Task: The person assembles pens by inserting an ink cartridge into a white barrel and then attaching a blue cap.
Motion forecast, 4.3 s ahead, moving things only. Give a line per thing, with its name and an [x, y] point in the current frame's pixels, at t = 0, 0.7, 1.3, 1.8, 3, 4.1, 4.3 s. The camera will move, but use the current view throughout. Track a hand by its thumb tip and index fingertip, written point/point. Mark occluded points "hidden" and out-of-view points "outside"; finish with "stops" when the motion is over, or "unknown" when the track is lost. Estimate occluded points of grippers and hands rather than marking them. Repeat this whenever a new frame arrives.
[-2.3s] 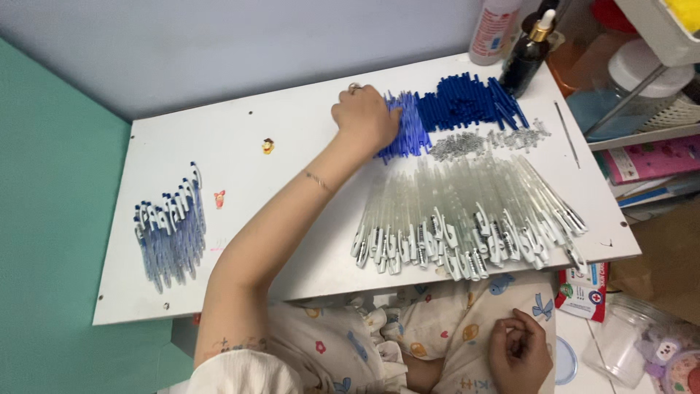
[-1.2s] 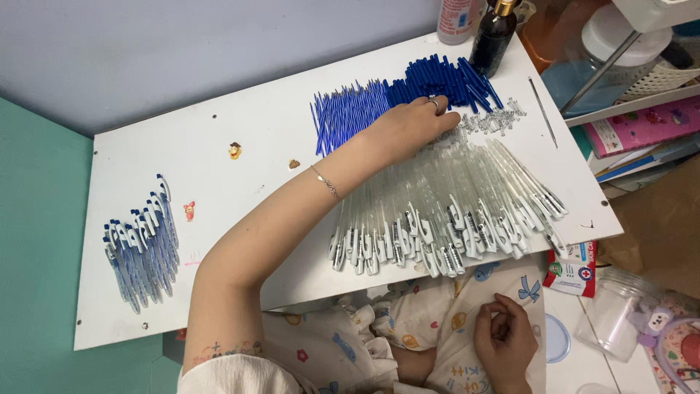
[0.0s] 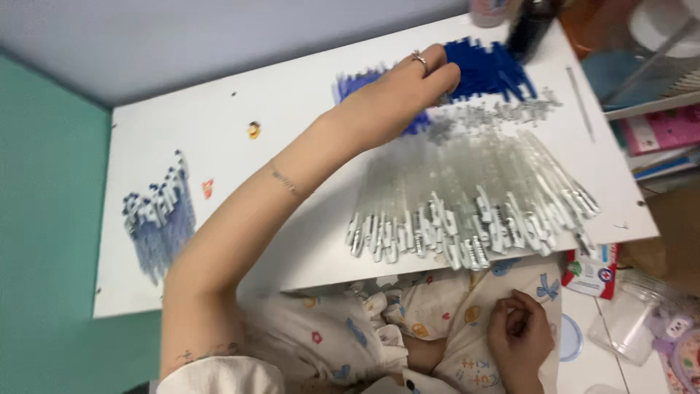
bunch of small metal springs: hidden [269, 207] [276, 210] [274, 202] [286, 202] [273, 201] [276, 202]
left hand: [407, 98]/[433, 98] [256, 205]/[272, 194] [276, 208]/[282, 198] [273, 204]/[279, 200] [279, 188]/[279, 181] [271, 186]/[267, 187] [264, 185]/[269, 176]

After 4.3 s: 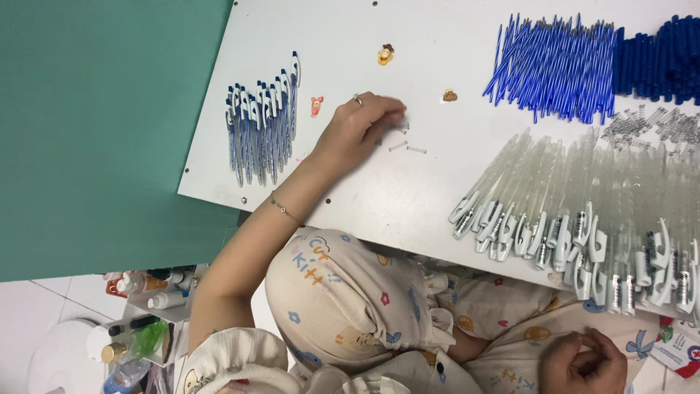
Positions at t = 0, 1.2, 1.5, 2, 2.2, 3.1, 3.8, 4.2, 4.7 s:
bunch of small metal springs: [401, 140] [380, 143] stops
blue ink cartridge: hidden hidden hidden hidden hidden [638, 227] [630, 242] [627, 242] [664, 271]
left hand: [388, 116]/[400, 108] [356, 128]/[355, 131] [427, 202]/[435, 193] [545, 140]/[543, 148] [482, 80]/[481, 74] [577, 195]/[571, 198] [567, 206]/[567, 205] [566, 208]/[561, 206] [604, 244]/[597, 240]
right hand: [577, 339]/[593, 331] [574, 340]/[587, 331] [553, 349]/[564, 339] [587, 333]/[599, 327] [599, 345]/[608, 341] outside outside outside [699, 313]/outside

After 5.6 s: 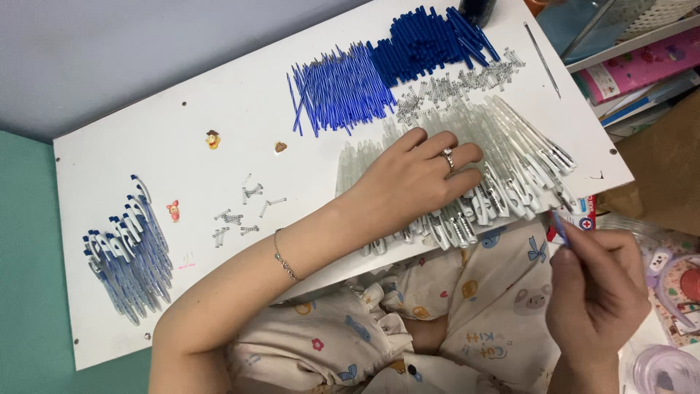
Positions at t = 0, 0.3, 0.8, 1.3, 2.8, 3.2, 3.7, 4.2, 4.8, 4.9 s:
blue ink cartridge: [560, 228] [502, 223] [492, 214] [497, 220] [317, 182] [332, 178] [328, 166] [329, 195] [326, 204] [326, 207]
clear pen barrel with white clip: hidden hidden hidden [470, 199] [316, 165] [319, 163] [313, 156] [324, 186] [322, 191] [321, 195]
dark blue pen cap: hidden hidden hidden hidden hidden [485, 49] outside [286, 119] [270, 144] [272, 143]
left hand: [440, 167]/[467, 175] [437, 161]/[466, 175] [467, 171]/[465, 188] [471, 194]/[454, 209] [306, 150]/[318, 132] [299, 149]/[303, 139] [283, 144]/[287, 138] [313, 182]/[304, 164] [311, 187]/[304, 166] [309, 188]/[302, 170]
right hand: [566, 246]/[568, 221] [526, 238]/[519, 222] [517, 226]/[508, 218] [534, 236]/[513, 223] [485, 59]/[491, 62] [486, 63]/[507, 71] outside [280, 101]/[281, 111] [263, 142]/[248, 131] [265, 143]/[258, 135]

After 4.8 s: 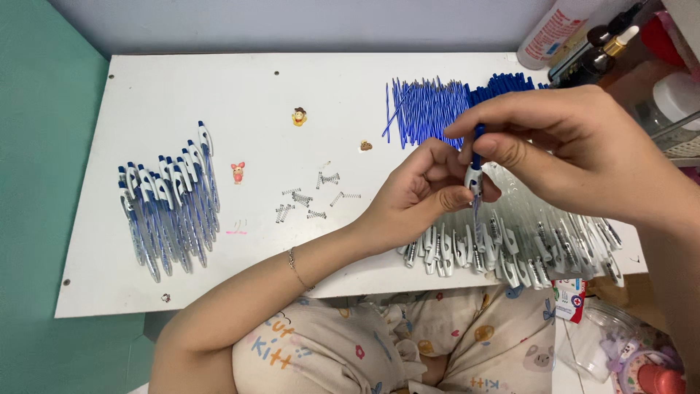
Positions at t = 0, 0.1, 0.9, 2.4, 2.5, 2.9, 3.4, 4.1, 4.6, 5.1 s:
small metal spring: hidden hidden hidden hidden hidden hidden hidden hidden [541, 252] [557, 280]
blue ink cartridge: hidden hidden hidden [379, 121] [379, 121] [379, 121] [438, 169] [577, 281] [498, 272] [523, 275]
left hand: [467, 195]/[460, 175] [468, 195]/[458, 178] [463, 186]/[454, 176] [232, 198]/[244, 186] [258, 202]/[267, 196] [246, 193]/[261, 176] [348, 133]/[361, 125] [538, 279]/[533, 275] [532, 241]/[554, 246] [529, 268]/[555, 286]

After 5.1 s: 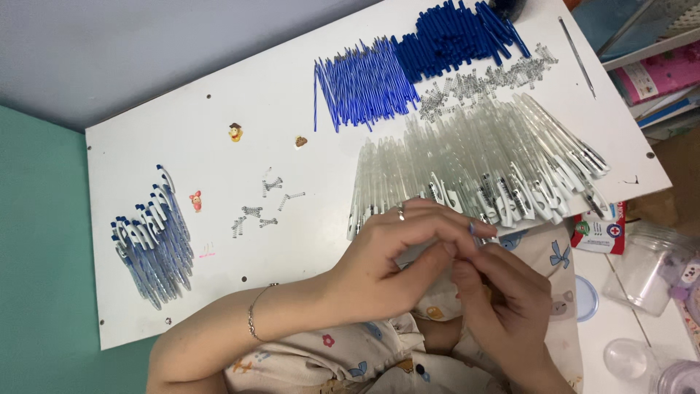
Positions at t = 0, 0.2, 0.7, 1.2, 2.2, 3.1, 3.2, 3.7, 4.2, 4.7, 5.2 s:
small metal spring: [512, 234] [533, 238] [568, 246] hidden hidden hidden hidden hidden hidden hidden hidden
blue ink cartridge: [477, 235] [527, 250] [564, 260] [535, 259] hidden hidden hidden [394, 176] [390, 190] [387, 195] [383, 204]
clear pen barrel with white clip: hidden hidden hidden [529, 221] [426, 157] [368, 159] [366, 152] [361, 170] [364, 180] [362, 183] [348, 197]
dark blue pen cap: hidden hidden hidden hidden hidden [488, 14] [483, 24] [335, 104] [334, 125] [342, 120] [345, 139]
left hand: [445, 236]/[471, 253] [452, 229]/[475, 228] [496, 216]/[514, 225] [533, 213]/[529, 224] [414, 164]/[445, 146] [362, 156]/[368, 137] [360, 160]/[362, 150] [348, 168]/[348, 154] [355, 179]/[354, 159] [352, 182]/[347, 173] [338, 184]/[333, 174]
right hand: [462, 265]/[460, 266] [511, 262]/[502, 267] [549, 269]/[544, 273] [531, 268]/[524, 253] [563, 34]/[547, 31] [498, 17]/[501, 5] [472, 37]/[475, 11] [295, 88]/[309, 94] [291, 136]/[298, 131] [301, 126]/[315, 131] [315, 142]/[307, 127]

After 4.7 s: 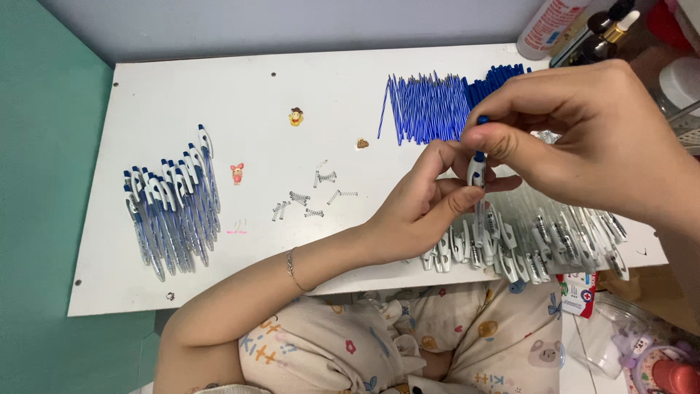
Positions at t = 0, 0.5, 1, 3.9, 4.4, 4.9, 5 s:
clear pen barrel with white clip: [478, 195] [474, 203] [470, 207] [217, 175] stops
dark blue pen cap: [481, 137] [472, 154] [467, 155] [200, 136] stops
small metal spring: hidden hidden hidden [245, 200] [314, 222] [411, 253] [435, 263]
left hand: [475, 191]/[468, 183] [473, 190]/[458, 181] [465, 203]/[448, 189] [227, 212]/[231, 212] [310, 224]/[331, 209] [388, 251]/[389, 264] [341, 252]/[357, 242]
right hand: [468, 131]/[471, 140] [468, 149]/[465, 134] [468, 151]/[459, 151] [485, 359]/[490, 362] [406, 260]/[409, 218] [431, 261]/[421, 256] [450, 272]/[443, 268]

